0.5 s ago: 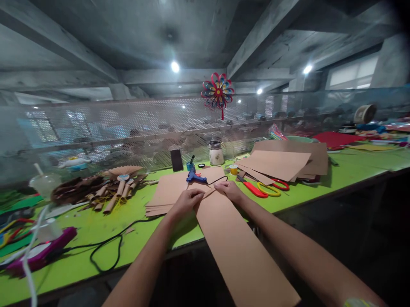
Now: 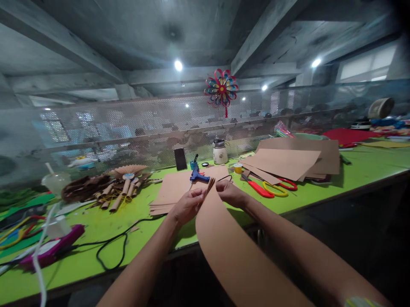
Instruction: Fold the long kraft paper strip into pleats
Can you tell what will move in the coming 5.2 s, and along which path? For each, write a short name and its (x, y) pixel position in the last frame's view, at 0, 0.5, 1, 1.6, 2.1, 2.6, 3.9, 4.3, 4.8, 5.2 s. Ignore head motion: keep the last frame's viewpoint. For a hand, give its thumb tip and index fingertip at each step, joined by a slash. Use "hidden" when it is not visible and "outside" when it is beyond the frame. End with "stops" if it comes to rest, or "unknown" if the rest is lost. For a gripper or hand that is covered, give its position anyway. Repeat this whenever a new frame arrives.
long kraft paper strip: (234, 252) (216, 252) (223, 264) (221, 261) (224, 265) (210, 262) (225, 259) (220, 258) (219, 257) (226, 258)
right hand: (212, 197)/(207, 196) (217, 199)/(217, 200) (211, 204)/(213, 206) (216, 198)/(212, 196) (217, 201)/(211, 199) (218, 200)/(211, 200) (218, 198)/(210, 192) (214, 196)/(215, 196) stops

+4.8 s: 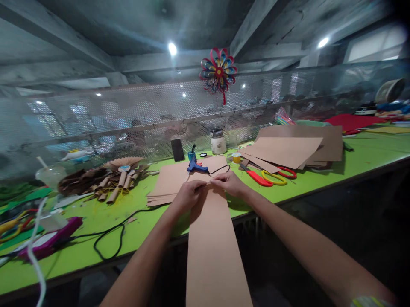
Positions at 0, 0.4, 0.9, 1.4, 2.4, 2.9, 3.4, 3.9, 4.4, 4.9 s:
long kraft paper strip: (215, 246) (222, 246) (223, 246) (235, 241) (245, 243) (246, 243) (249, 240) (244, 238) (238, 240) (227, 244)
left hand: (206, 188)/(210, 188) (206, 189)/(209, 190) (207, 190)/(209, 192) (205, 186)/(206, 188) (211, 188)/(207, 195) (210, 190)/(206, 196) (212, 192)/(206, 199) stops
right hand: (211, 182)/(209, 185) (211, 184)/(209, 185) (210, 188)/(210, 193) (212, 178)/(213, 183) (213, 177)/(213, 185) (214, 176)/(215, 184) (215, 176)/(220, 185) (217, 174)/(223, 182) (215, 180)/(219, 186) (213, 187)/(217, 192)

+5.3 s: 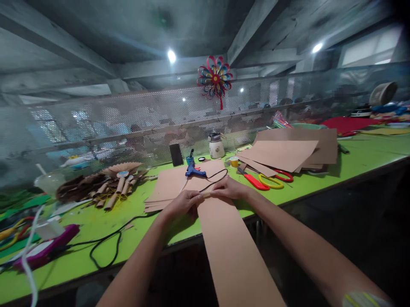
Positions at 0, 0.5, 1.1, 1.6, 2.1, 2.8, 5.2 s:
long kraft paper strip: (233, 251) (219, 251) (225, 246) (223, 248) (218, 246) (228, 238) (157, 228)
left hand: (206, 196)/(199, 206) (206, 198)/(202, 207) (205, 202)/(203, 208) (208, 204)/(207, 207) (202, 201)/(200, 204) (205, 195)/(203, 204) unknown
right hand: (211, 194)/(212, 197) (206, 199)/(211, 201) (208, 199)/(215, 204) (207, 200)/(210, 205) (210, 194)/(212, 198) unknown

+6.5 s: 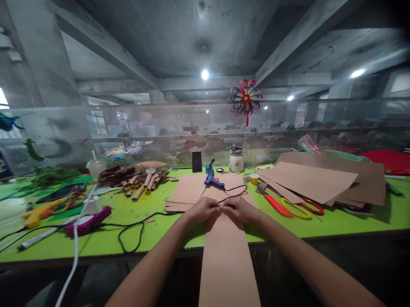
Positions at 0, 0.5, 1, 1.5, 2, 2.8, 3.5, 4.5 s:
long kraft paper strip: (227, 256) (225, 259) (227, 262) (226, 261) (235, 258) (229, 262) (234, 262) (235, 262)
left hand: (223, 210)/(219, 216) (223, 209)/(220, 216) (225, 208)/(227, 212) (222, 211)/(224, 213) (223, 210)/(222, 215) (226, 214)/(225, 219) (222, 206)/(221, 211) (225, 208)/(217, 218)

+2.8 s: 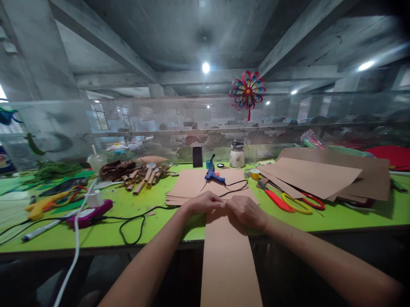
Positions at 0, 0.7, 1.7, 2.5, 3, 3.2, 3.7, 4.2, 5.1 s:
long kraft paper strip: (228, 254) (233, 254) (234, 254) (231, 256) (236, 257) (234, 256) (242, 253) stops
left hand: (225, 208)/(224, 212) (221, 200)/(220, 205) (224, 202)/(216, 211) (224, 205)/(221, 210) (223, 207)/(224, 210) (223, 207)/(226, 208) (227, 204)/(226, 210) (227, 199)/(225, 204) (226, 198)/(225, 201)
right hand: (229, 209)/(228, 211) (226, 207)/(226, 209) (226, 206)/(227, 209) (227, 205)/(227, 206) (231, 208)/(231, 210) (230, 206)/(228, 207) (229, 201)/(234, 208) (231, 196)/(234, 201) (234, 190)/(235, 200)

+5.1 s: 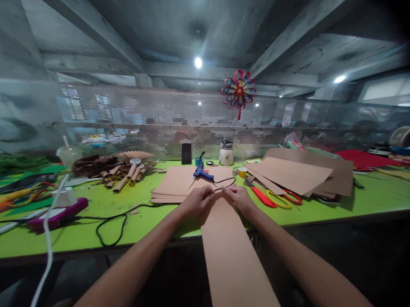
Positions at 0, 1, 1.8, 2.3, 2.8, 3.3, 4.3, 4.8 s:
long kraft paper strip: (231, 249) (230, 249) (228, 251) (222, 250) (228, 253) (228, 253) (220, 252) (222, 252)
right hand: (223, 188)/(223, 197) (219, 192)/(219, 196) (219, 195)/(219, 196) (217, 197)/(217, 201) (220, 196)/(221, 202) (217, 200)/(216, 204) (215, 202)/(216, 207) (220, 196)/(224, 205)

